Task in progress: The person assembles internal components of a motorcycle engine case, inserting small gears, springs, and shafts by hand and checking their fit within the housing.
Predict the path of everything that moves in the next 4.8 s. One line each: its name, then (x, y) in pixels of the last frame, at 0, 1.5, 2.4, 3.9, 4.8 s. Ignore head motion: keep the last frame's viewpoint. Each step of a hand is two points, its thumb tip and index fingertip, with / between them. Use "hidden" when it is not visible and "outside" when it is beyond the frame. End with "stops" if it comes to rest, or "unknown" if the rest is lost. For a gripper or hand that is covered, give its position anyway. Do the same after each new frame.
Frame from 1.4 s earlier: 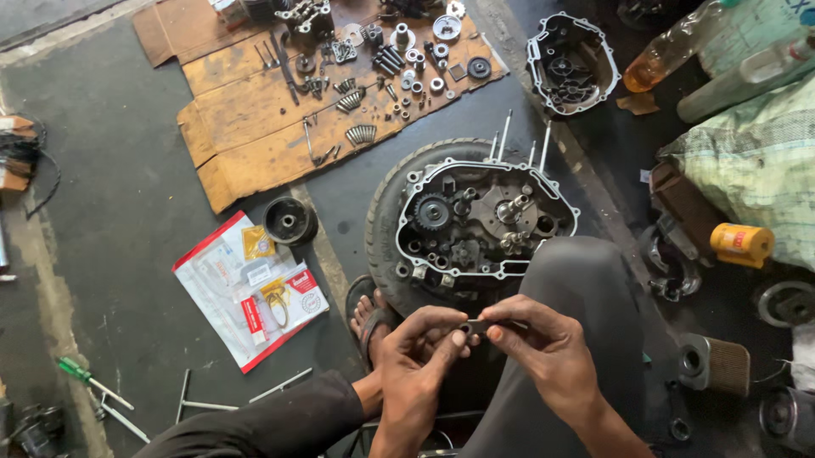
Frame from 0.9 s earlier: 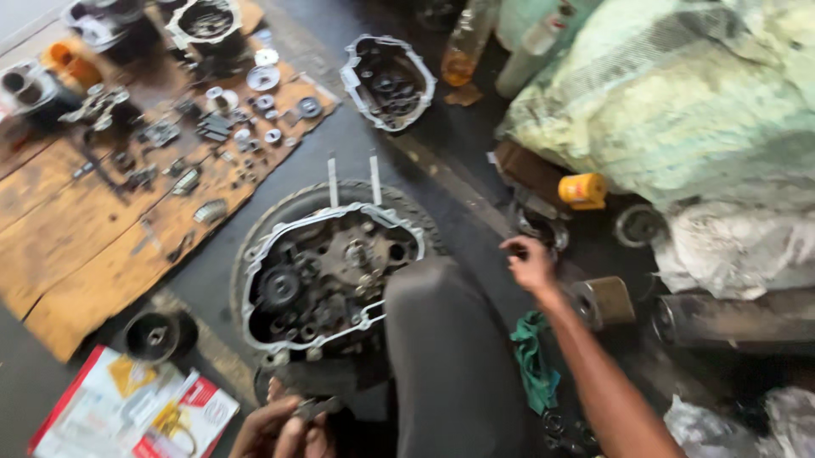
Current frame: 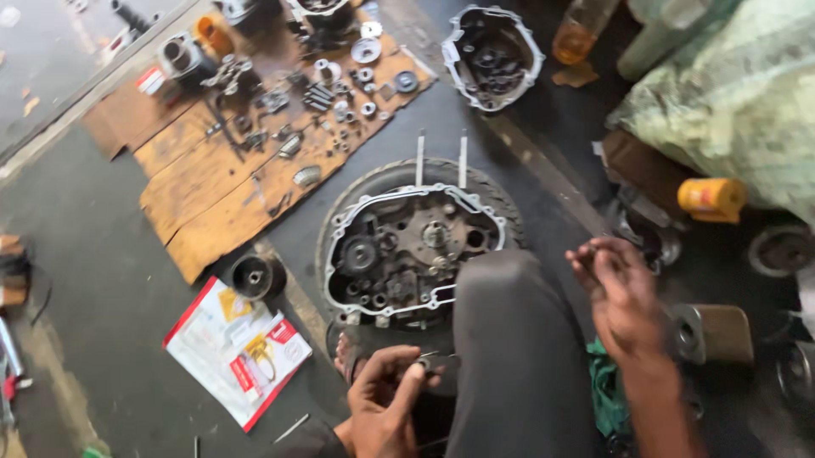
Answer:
small flat metal lever arm: (437, 363) (378, 413) (399, 434) (420, 369) (405, 319)
small coiled torsion spring: hidden (391, 405) (403, 435) (426, 362) (413, 315)
left hand: (415, 369)/(413, 353) (391, 422)/(375, 396) (404, 438)/(392, 418) (433, 391)/(417, 356) (402, 327)/(409, 310)
right hand: (599, 257)/(594, 250) (397, 414)/(400, 404) (409, 449)/(404, 442) (433, 377)/(432, 350) (419, 320)/(417, 303)

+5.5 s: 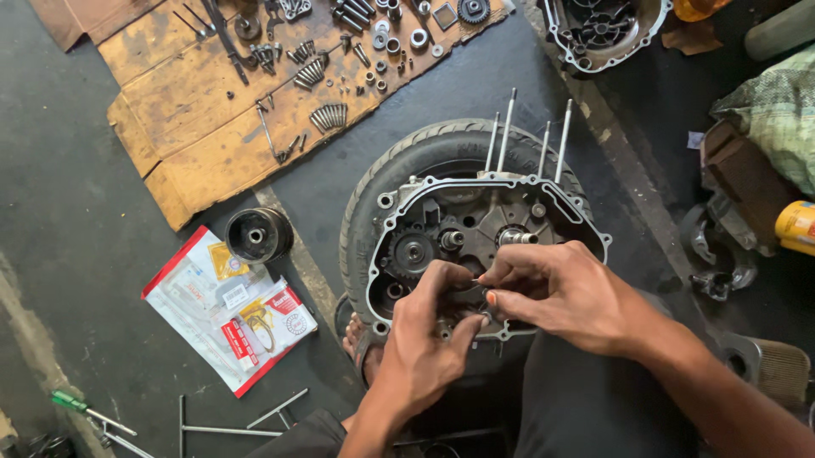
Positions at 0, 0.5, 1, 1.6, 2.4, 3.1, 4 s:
small flat metal lever arm: (467, 296) (469, 308) (466, 336) (472, 315) (461, 308) (459, 326) (441, 337)
small coiled torsion spring: (483, 294) (480, 303) (478, 331) (475, 323) (472, 312) (471, 321) (449, 333)
left hand: (481, 319)/(470, 280) (457, 323)/(462, 301) (450, 355)/(464, 328) (451, 336)/(461, 302) (436, 336)/(447, 305) (446, 345)/(446, 326) (434, 359)/(427, 345)
right hand: (494, 300)/(486, 286) (492, 308)/(484, 294) (495, 340)/(477, 319) (490, 313)/(476, 289) (477, 310)/(458, 283) (482, 335)/(462, 306) (464, 342)/(447, 315)

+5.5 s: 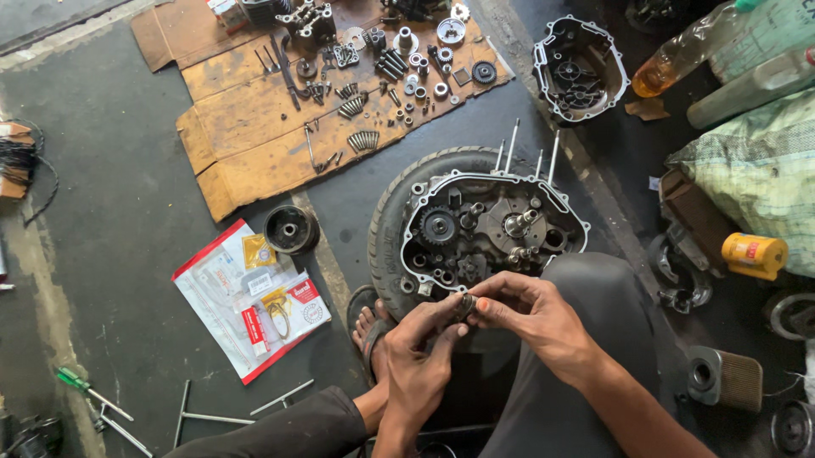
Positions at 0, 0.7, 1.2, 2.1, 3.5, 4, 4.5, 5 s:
small flat metal lever arm: (462, 308) (460, 307) (463, 313) hidden (479, 296) (477, 285) (482, 334) (450, 346)
small coiled torsion spring: (467, 304) (467, 302) (471, 304) hidden (487, 295) (483, 284) (492, 331) (480, 351)
left hand: (459, 328)/(459, 294) (462, 331)/(462, 296) (467, 330)/(467, 300) (462, 312)/(491, 280) (470, 315)/(471, 288) (467, 310)/(470, 277) (474, 347)/(476, 315) (457, 361)/(445, 327)
right hand: (482, 302)/(470, 297) (480, 303)/(471, 299) (483, 302)/(472, 296) (499, 299)/(487, 280) (505, 297)/(484, 276) (496, 291)/(478, 272) (507, 344)/(491, 314) (487, 368)/(476, 335)

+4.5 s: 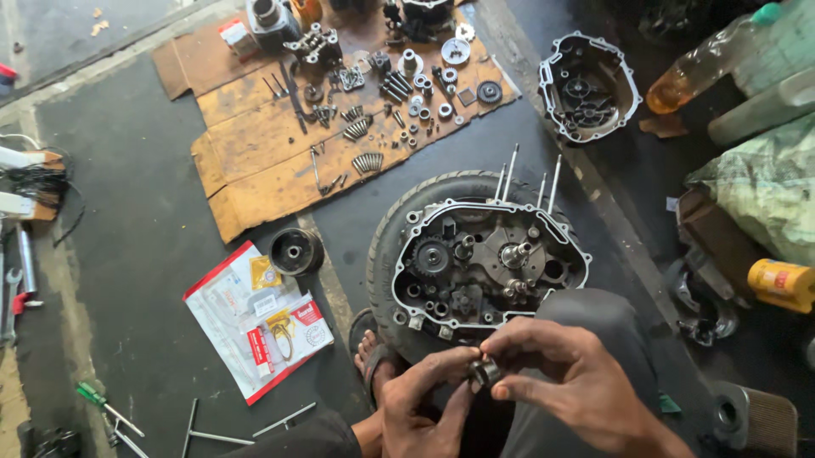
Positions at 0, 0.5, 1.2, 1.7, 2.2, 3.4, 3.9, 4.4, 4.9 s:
small flat metal lever arm: (478, 374) (449, 382) (433, 372) (443, 379) (452, 382) (457, 388) (458, 383) stops
small coiled torsion spring: (488, 371) (475, 392) (471, 371) (471, 370) (466, 377) (466, 381) (464, 378) stops
left hand: (471, 385)/(472, 354) (455, 397)/(444, 362) (429, 381)/(430, 359) (442, 392)/(437, 368) (445, 391)/(446, 372) (446, 412)/(456, 372) (447, 405)/(456, 373) (439, 399)/(452, 364) (447, 405)/(450, 368)
right hand: (502, 387)/(488, 354) (480, 411)/(472, 374) (483, 380)/(476, 357) (478, 383)/(468, 353) (478, 386)/(468, 365) (475, 384)/(464, 367) stops

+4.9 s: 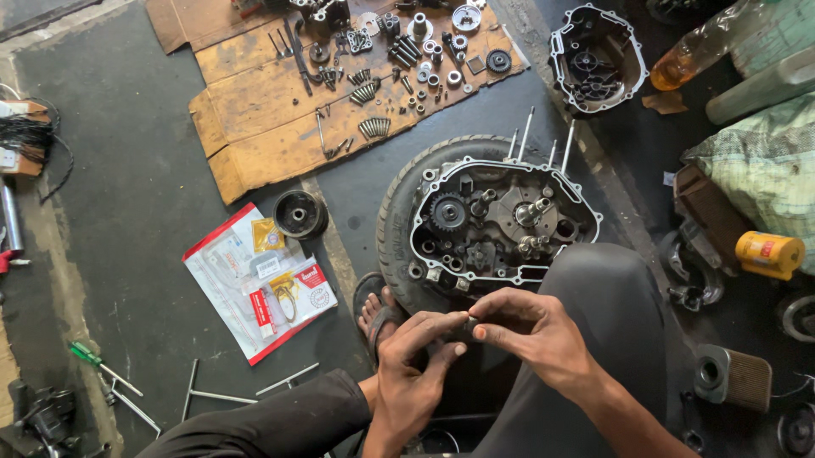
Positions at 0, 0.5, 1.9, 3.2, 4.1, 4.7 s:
small flat metal lever arm: (465, 328) (465, 332) (493, 276) (490, 276) (489, 293) (487, 299)
small coiled torsion spring: (472, 323) (471, 327) (502, 273) hidden hidden hidden
left hand: (461, 349)/(465, 313) (448, 341)/(457, 324) (483, 282)/(493, 262) (477, 287)/(480, 260) (456, 292)/(472, 267) (471, 290)/(467, 274)
right hand: (479, 333)/(472, 316) (477, 342)/(477, 314) (510, 273)/(498, 275) (509, 291)/(505, 277) (507, 301)/(498, 285) (509, 306)/(500, 287)

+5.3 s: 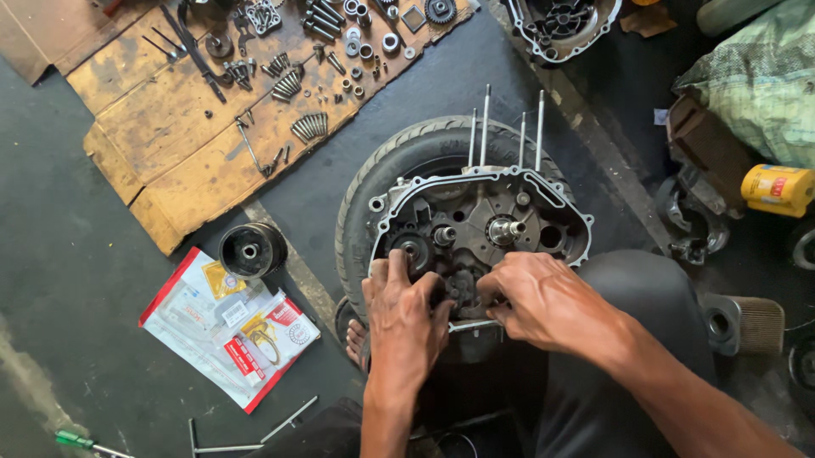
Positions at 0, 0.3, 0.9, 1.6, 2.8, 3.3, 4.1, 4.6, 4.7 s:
small flat metal lever arm: (470, 307) (469, 306) (459, 297) (436, 292) (357, 277) (357, 276) (354, 280) (364, 280) (382, 283)
left hand: (451, 307)/(437, 275) (451, 305)/(439, 276) (431, 301)/(418, 263) (433, 295)/(435, 287) (371, 271)/(376, 263) (368, 270)/(374, 263) (367, 273)/(371, 265) (381, 274)/(384, 267) (399, 280)/(398, 272)
right hand: (496, 313)/(484, 291) (494, 312)/(485, 293) (481, 299)/(476, 284) (444, 284)/(433, 292) (454, 292)/(479, 270) (451, 293)/(478, 270) (451, 302)/(474, 274) (471, 290)/(453, 255) (471, 290)/(454, 254)

